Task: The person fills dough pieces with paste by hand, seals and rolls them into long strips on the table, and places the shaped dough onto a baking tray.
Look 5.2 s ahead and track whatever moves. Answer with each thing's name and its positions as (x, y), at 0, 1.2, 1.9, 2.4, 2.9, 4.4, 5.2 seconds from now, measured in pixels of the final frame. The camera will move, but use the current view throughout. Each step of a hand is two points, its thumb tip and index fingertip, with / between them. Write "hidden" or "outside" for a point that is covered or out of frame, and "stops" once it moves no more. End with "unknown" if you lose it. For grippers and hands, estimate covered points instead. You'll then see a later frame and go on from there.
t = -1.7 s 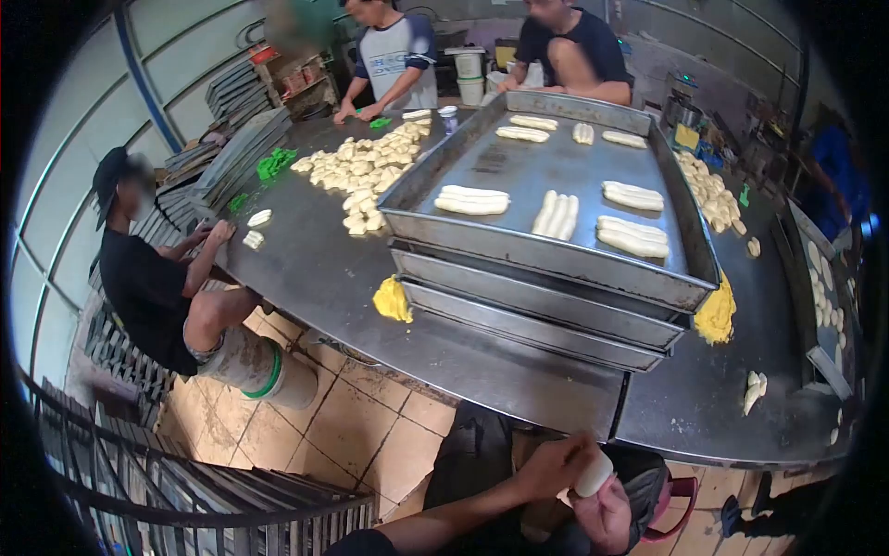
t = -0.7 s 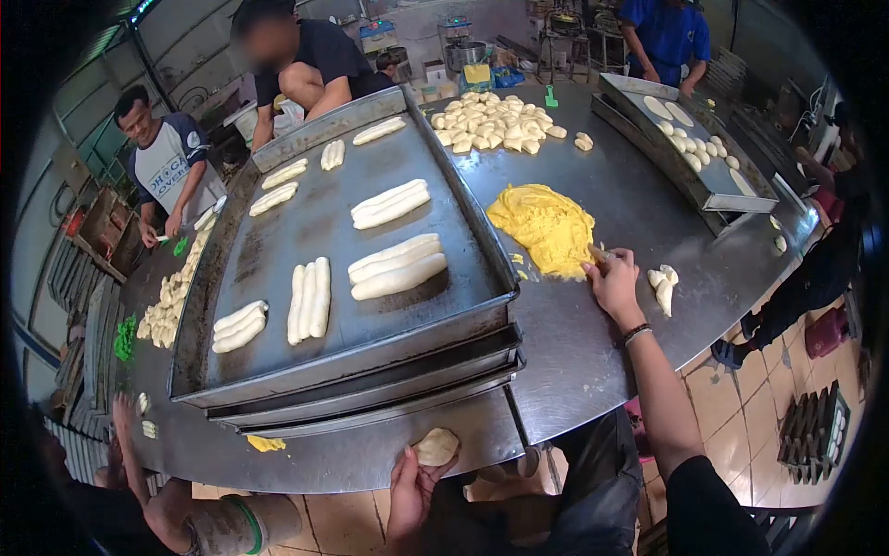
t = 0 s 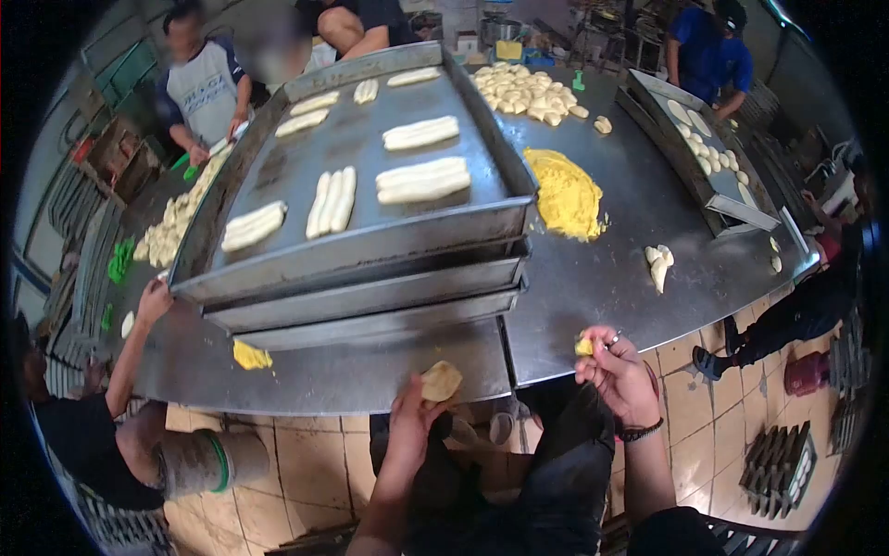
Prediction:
pale dough piece: (440, 381) (535, 433) (557, 442) (583, 423) (592, 341) (592, 332) (588, 327)
left hand: (404, 376)/(435, 370) (538, 421)/(545, 433) (571, 442)/(563, 424) (584, 424)/(578, 396) (587, 333)/(577, 315) (583, 319)/(569, 303) (576, 317)/(568, 304)
right hand: (598, 346)/(594, 333) (558, 447)/(561, 434) (573, 437)/(563, 430) (593, 419)/(598, 413) (601, 337)/(607, 324) (611, 326)/(616, 310) (607, 318)/(616, 306)

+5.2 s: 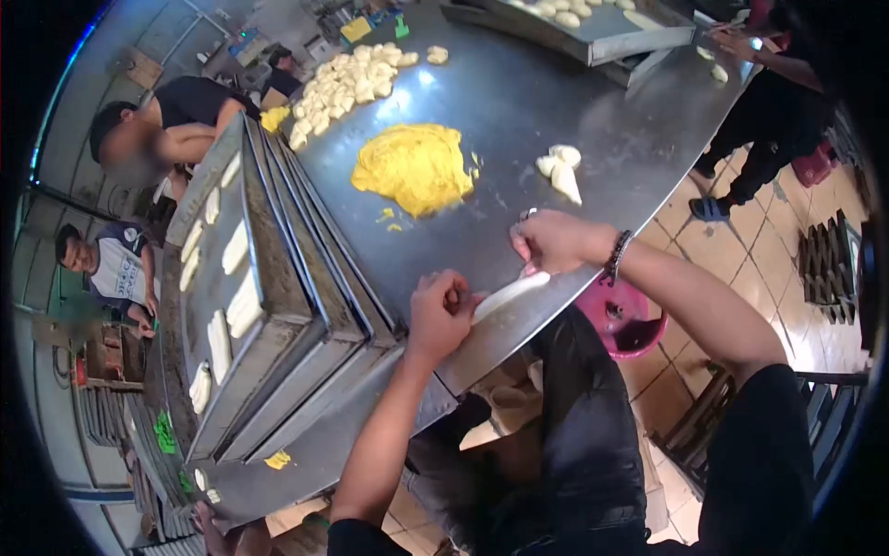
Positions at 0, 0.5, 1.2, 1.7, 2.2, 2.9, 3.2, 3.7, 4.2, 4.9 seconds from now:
pale dough piece: (558, 175) (558, 175) (552, 170) (526, 427) (480, 469) (459, 464) (477, 454) (485, 448) (487, 462) (479, 463)
tapered dough scrap: hidden hidden hidden hidden (526, 393) (508, 185) stops
left hand: (482, 298)/(464, 292) (478, 294)/(462, 285) (465, 298)/(454, 294) (500, 437)/(502, 411) (461, 468)/(481, 470) (429, 468)/(455, 451) (466, 473)/(463, 447) (481, 454)/(487, 439) (478, 453)/(491, 441) (474, 452)/(489, 443)
right hand: (527, 272)/(532, 252) (528, 267)/(536, 248) (553, 179)/(575, 178) (535, 434)/(545, 420) (501, 451)/(498, 445) (496, 362)/(486, 325) (501, 454)/(497, 448) (502, 450)/(497, 440) (490, 466)/(491, 471) (479, 473)/(478, 478)

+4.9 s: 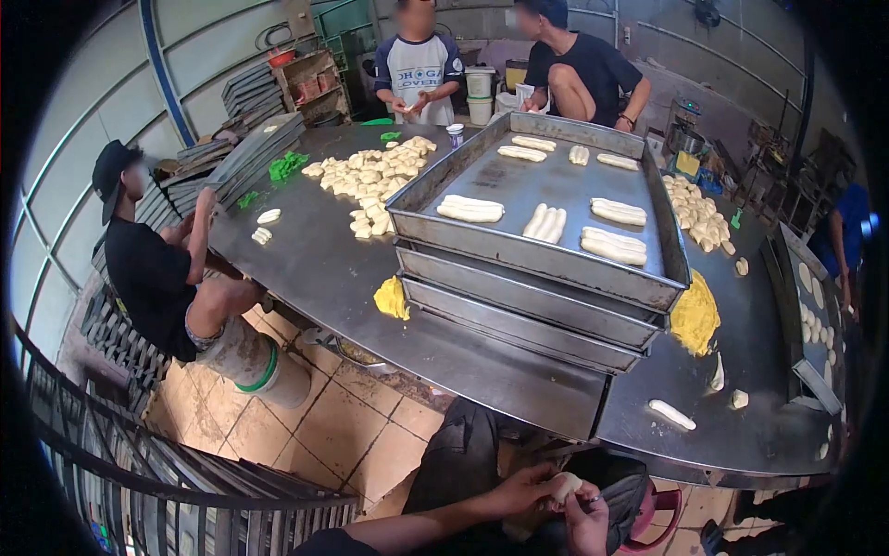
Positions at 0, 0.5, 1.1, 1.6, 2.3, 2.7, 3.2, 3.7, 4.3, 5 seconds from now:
pale dough piece: (564, 486) (565, 486) (512, 433) (503, 438) (513, 451) (536, 483) (567, 487) (571, 486) (578, 497) (564, 486)
left hand: (562, 478)/(565, 484) (557, 467)/(560, 473) (515, 428)/(522, 428) (494, 428)/(506, 427) (507, 439)/(519, 439) (534, 465)/(546, 478) (566, 465)/(567, 475) (572, 474)/(577, 485) (585, 494)/(584, 494) (558, 469)/(570, 482)
right hand: (576, 490)/(569, 493) (576, 491)/(566, 485) (702, 357)/(713, 344) (697, 354)/(705, 356) (665, 421)/(662, 420) (583, 484)/(575, 485) (592, 496)/(597, 490) (583, 504)/(585, 494) (602, 499)/(609, 488) (580, 511)/(590, 491)

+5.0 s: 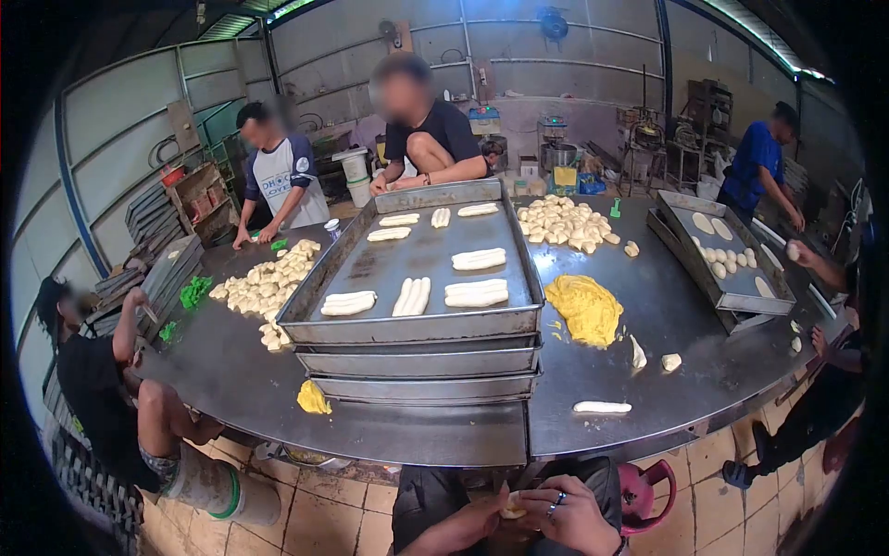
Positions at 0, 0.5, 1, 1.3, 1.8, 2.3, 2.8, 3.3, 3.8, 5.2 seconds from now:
pale dough piece: (513, 506) (533, 507) (550, 505) (535, 497) (460, 452) (458, 455) (469, 455) (459, 451) (459, 448) (462, 441)
left hand: (506, 494)/(527, 501) (535, 509)/(538, 497) (542, 501)/(542, 485) (528, 493)/(527, 475) (457, 450)/(448, 441) (445, 450)/(428, 435) (465, 447)/(447, 444) (449, 447)/(428, 435) (444, 444)/(429, 433) (438, 429)/(425, 430)
right hand: (532, 521)/(528, 502) (541, 504)/(542, 493) (564, 499)/(559, 497) (547, 489)/(543, 486) (460, 453)/(477, 448) (476, 444)/(491, 431) (480, 445)/(495, 432) (481, 442)/(492, 428) (484, 437)/(498, 422) (677, 492)/(685, 484)

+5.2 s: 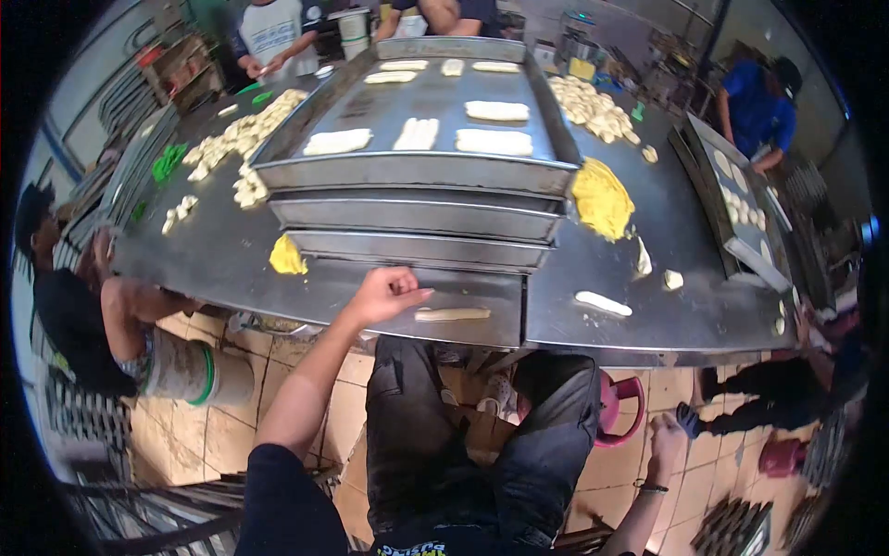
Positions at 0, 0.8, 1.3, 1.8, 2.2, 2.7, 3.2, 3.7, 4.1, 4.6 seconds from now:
pale dough piece: (603, 303) (597, 293) (455, 296) (454, 305) (452, 304) (453, 306) (584, 300) (615, 288) stops
pale dough piece: (453, 314) (453, 314) (453, 314) (451, 316) (452, 316) (453, 316) (579, 315) (605, 299) stops
pale dough piece: (672, 279) (672, 279) (672, 279) (672, 279) (672, 279) (672, 279) (672, 279) (672, 281) (642, 290) (560, 318)
left hand: (427, 297)/(412, 297) (403, 281)/(409, 287) (435, 300)/(441, 283) (433, 321)/(440, 299) (430, 324)/(433, 294) (426, 322)/(427, 298) (552, 311)/(548, 299) (582, 304)/(582, 285) (590, 313)/(593, 297) (557, 314)/(554, 306)
right hand: (653, 420)/(660, 414) (607, 299)/(610, 292) (484, 301)/(480, 285) (484, 316)/(477, 294) (478, 324)/(474, 290) (479, 321)/(476, 296) (616, 307)/(610, 293) (685, 281)/(689, 283) (659, 285)/(657, 273) (572, 325)/(577, 308)

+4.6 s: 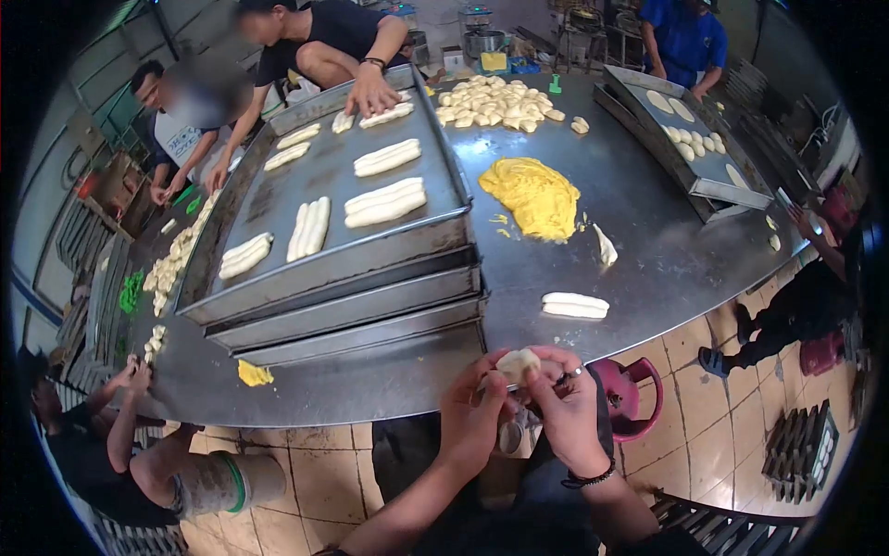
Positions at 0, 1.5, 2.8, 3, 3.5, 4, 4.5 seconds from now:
pale dough piece: (517, 367) (427, 386) (414, 384) (427, 377) (439, 395) (434, 407) (428, 416)
left hand: (505, 372)/(504, 360) (429, 376)/(439, 376) (380, 367)/(412, 364) (391, 365)/(428, 362) (437, 399)/(454, 384) (423, 398)/(447, 390) (433, 424)/(431, 402)
right hand: (528, 376)/(529, 353) (520, 327)/(516, 311) (588, 251)/(579, 256) (551, 303)/(548, 302) (467, 404)/(447, 393) (453, 411)/(438, 407) (436, 418)/(432, 410)

